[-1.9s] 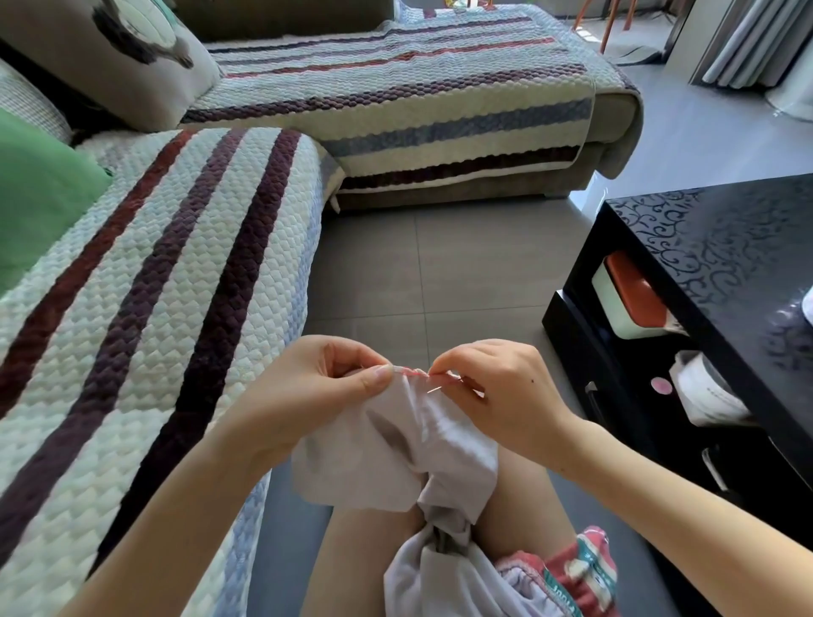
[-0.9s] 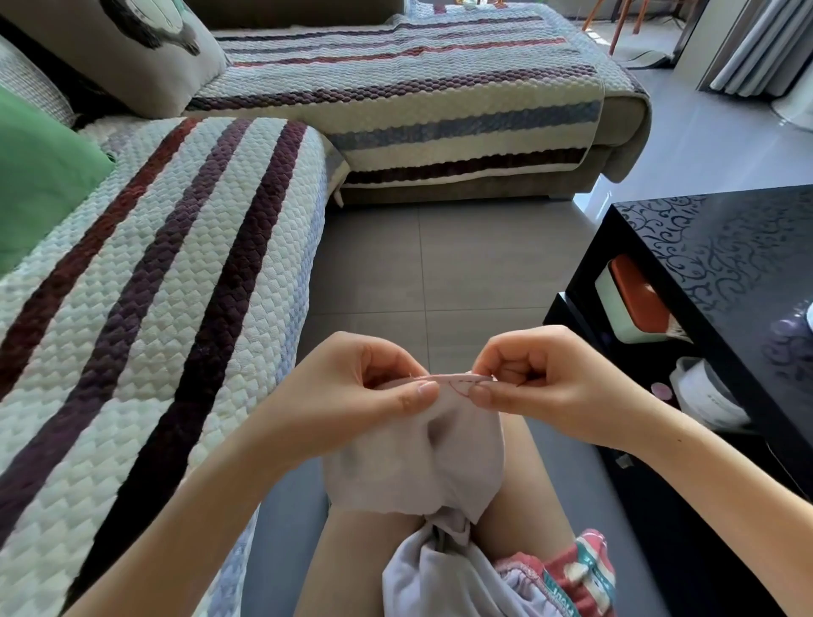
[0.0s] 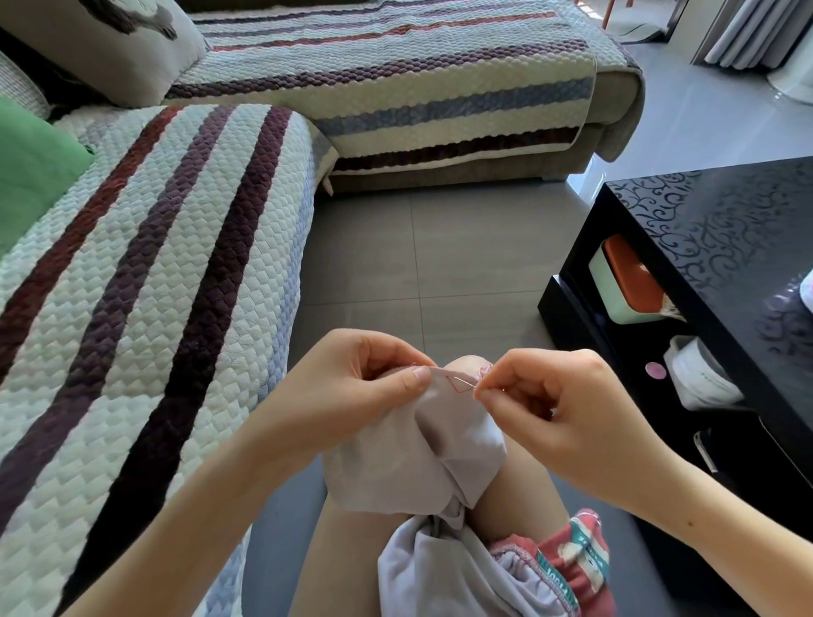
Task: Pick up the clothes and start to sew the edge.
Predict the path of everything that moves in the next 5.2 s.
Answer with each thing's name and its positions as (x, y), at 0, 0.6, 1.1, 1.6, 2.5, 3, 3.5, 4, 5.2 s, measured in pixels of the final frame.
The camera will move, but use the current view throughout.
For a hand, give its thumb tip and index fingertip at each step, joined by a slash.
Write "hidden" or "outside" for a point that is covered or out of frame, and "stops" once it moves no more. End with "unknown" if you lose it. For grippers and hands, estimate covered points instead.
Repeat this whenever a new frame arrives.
light gray garment with pink patterned trim: (436, 473) (435, 477) (435, 479) (433, 483) (438, 479) (416, 470) (409, 463) (412, 464) (423, 480)
sewing needle with red thread: (465, 380) (458, 391) (460, 387) (459, 378) (464, 359) (635, 313) (437, 370) (485, 343) (450, 391)
left hand: (434, 371)/(446, 380) (448, 390)/(462, 395) (441, 382)/(452, 396) (447, 377)/(460, 396) (465, 369)/(473, 388) (382, 376)/(377, 380) (379, 358)/(389, 368) (395, 363)/(407, 374) (418, 378)/(433, 392)
right hand: (482, 396)/(482, 415) (472, 395)/(469, 415) (472, 391)/(464, 394) (469, 387)/(471, 395) (476, 342)/(458, 360) (634, 306)/(632, 318) (419, 377)/(428, 366) (455, 345)/(453, 316) (470, 408)/(471, 424)

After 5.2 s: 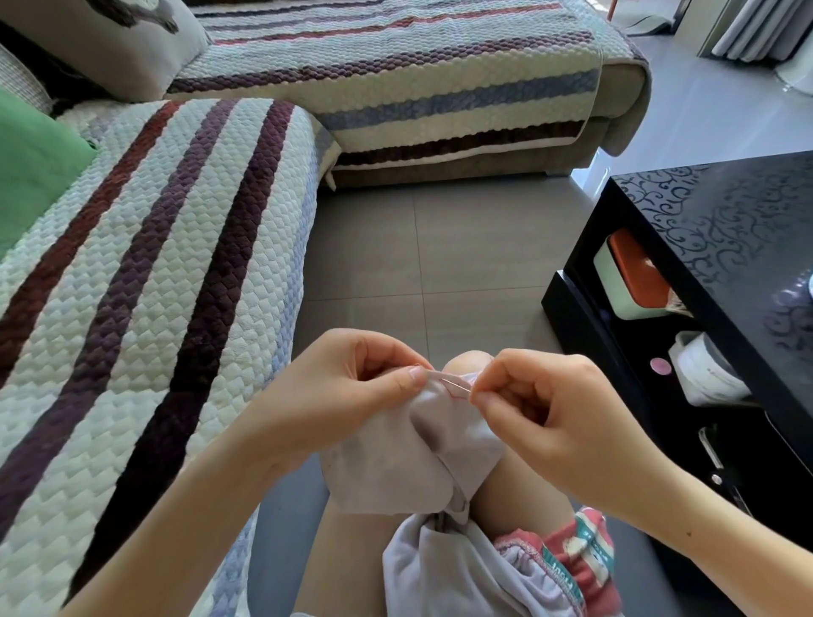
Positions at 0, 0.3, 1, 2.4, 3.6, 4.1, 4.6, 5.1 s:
sewing needle with red thread: (457, 385) (458, 384) (458, 392) (459, 369) (501, 338) (496, 341) (485, 365) (455, 379)
left hand: (426, 372)/(441, 386) (425, 370)/(442, 383) (445, 384)/(456, 396) (463, 371)/(468, 388) (393, 360)/(401, 374) (415, 365)/(426, 381) (431, 378)/(433, 390) (421, 369)/(429, 378)
right hand: (477, 402)/(479, 419) (479, 400)/(479, 419) (469, 398)/(473, 417) (469, 363)/(465, 372) (469, 345)/(470, 345) (482, 339)/(486, 348) (466, 375)/(473, 390) (478, 395)/(473, 409)

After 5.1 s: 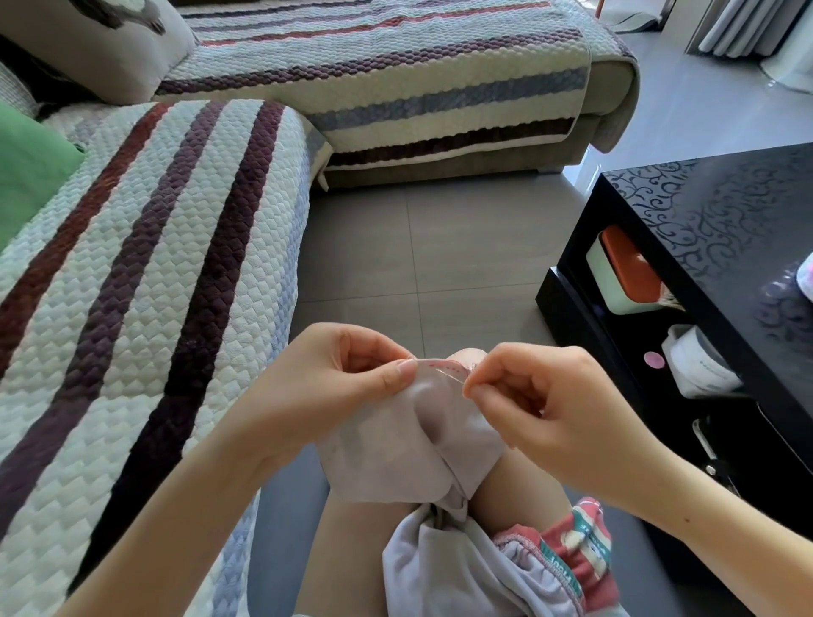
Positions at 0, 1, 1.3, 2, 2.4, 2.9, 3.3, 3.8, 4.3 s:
sewing needle with red thread: (451, 377) (453, 384) (455, 381) (453, 392) (455, 386) (447, 373) (456, 366) (486, 325) (625, 349)
left hand: (416, 368)/(424, 376) (424, 377)/(436, 383) (421, 374)/(437, 382) (444, 377)/(446, 389) (436, 382)/(443, 396) (439, 380)/(451, 399) (459, 376)/(457, 391) (449, 365)/(446, 378) (385, 360)/(384, 373)
right hand: (473, 392)/(469, 407) (472, 395)/(470, 413) (476, 394)/(474, 412) (472, 395)/(467, 412) (474, 390)/(464, 406) (455, 390)/(460, 398) (464, 376)/(460, 370) (506, 305)/(495, 315) (620, 349)/(616, 355)

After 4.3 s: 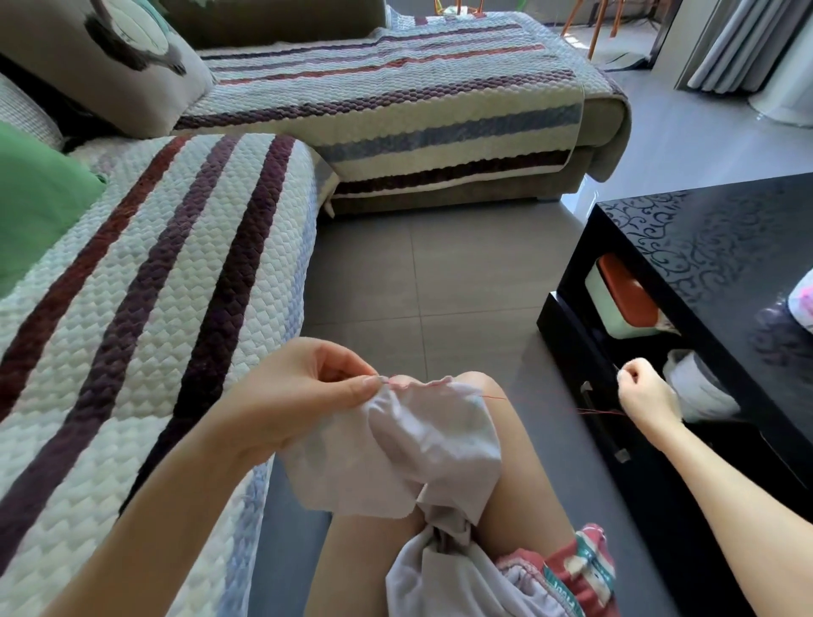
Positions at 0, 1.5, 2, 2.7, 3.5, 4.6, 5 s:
light gray garment with pink patterned trim: (422, 476) (427, 488) (426, 489) (428, 487) (435, 494) stops
sewing needle with red thread: (622, 371) (478, 375) (445, 405) (443, 408) (448, 404) (440, 394) (508, 318)
left hand: (390, 381)/(388, 394) (418, 398)/(422, 411) (419, 399)/(430, 407) (440, 403)/(447, 412) (436, 402)/(444, 417) (465, 398)/(461, 406) (414, 397)/(434, 409)
right hand: (617, 372)/(614, 378) (449, 394)/(449, 386) (462, 418)/(457, 433) (461, 414)/(458, 432) (463, 414)/(455, 422) (444, 374)/(440, 386) (500, 317)/(508, 333)

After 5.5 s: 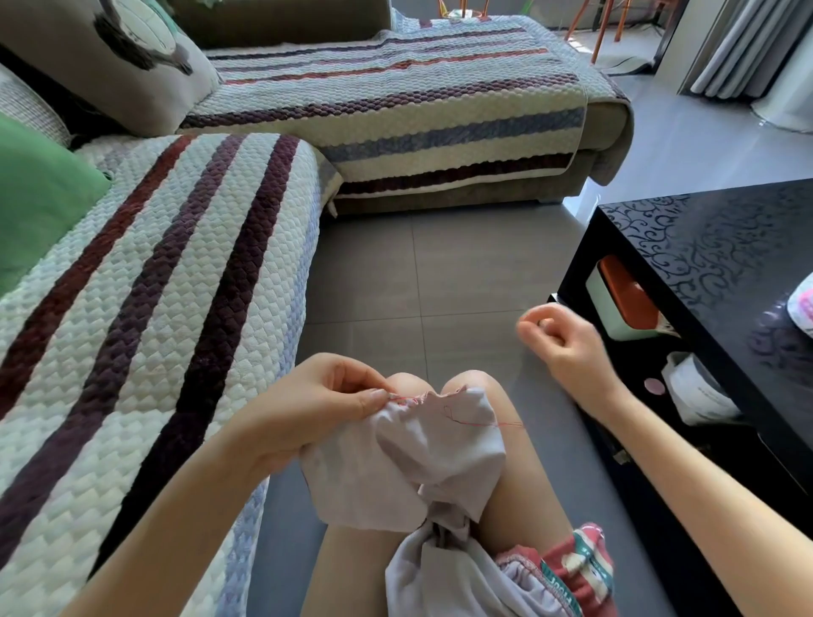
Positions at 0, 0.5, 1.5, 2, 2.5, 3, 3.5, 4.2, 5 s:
light gray garment with pink patterned trim: (424, 486) (425, 490) (414, 506) (412, 495) stops
sewing needle with red thread: (527, 323) (469, 373) (444, 395) (429, 409) (430, 410) (434, 415) (440, 409) stops
left hand: (390, 399)/(410, 409) (403, 399)/(410, 412) (408, 417)/(413, 427) (405, 404)/(416, 414) (415, 409)/(420, 415) (426, 417)/(430, 426) (412, 408)/(425, 428) (419, 402)/(424, 421) (425, 411)/(427, 422)
right hand: (514, 325)/(518, 333) (479, 361)/(475, 374) (444, 420)/(442, 410) (453, 425)/(455, 445) (455, 423)/(458, 443) (449, 420)/(457, 443) (455, 426)/(459, 437) (456, 423)/(465, 432) (454, 417)/(458, 440)

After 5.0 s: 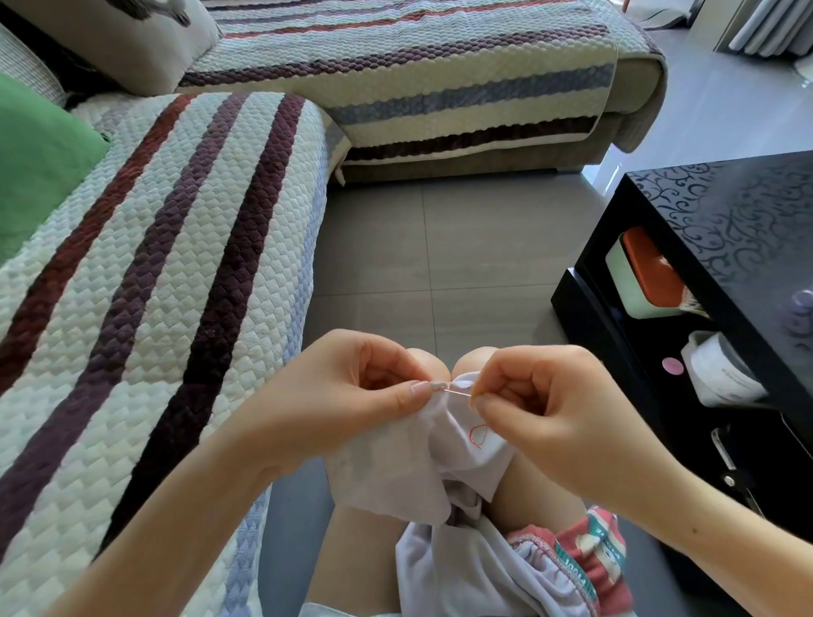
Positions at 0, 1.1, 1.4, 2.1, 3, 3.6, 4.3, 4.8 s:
light gray garment with pink patterned trim: (434, 485) (439, 500) (442, 499) (454, 479) (429, 481) (432, 473) (423, 384) (430, 372)
sewing needle with red thread: (457, 393) (454, 398) (457, 394) (521, 358) (454, 382) (477, 256) (546, 7) outside
left hand: (443, 394)/(445, 405) (466, 407)/(458, 421) (472, 399)/(474, 418) (455, 374)/(459, 394) (430, 376)/(438, 395) (440, 388)/(452, 393) (419, 248)/(417, 277) (370, 226)/(381, 221)
right hand: (474, 400)/(479, 425) (469, 416)/(468, 422) (478, 395)/(486, 414) (522, 340)/(504, 355) (442, 399)/(446, 385) (443, 275)/(445, 264) outside/(520, 8) outside

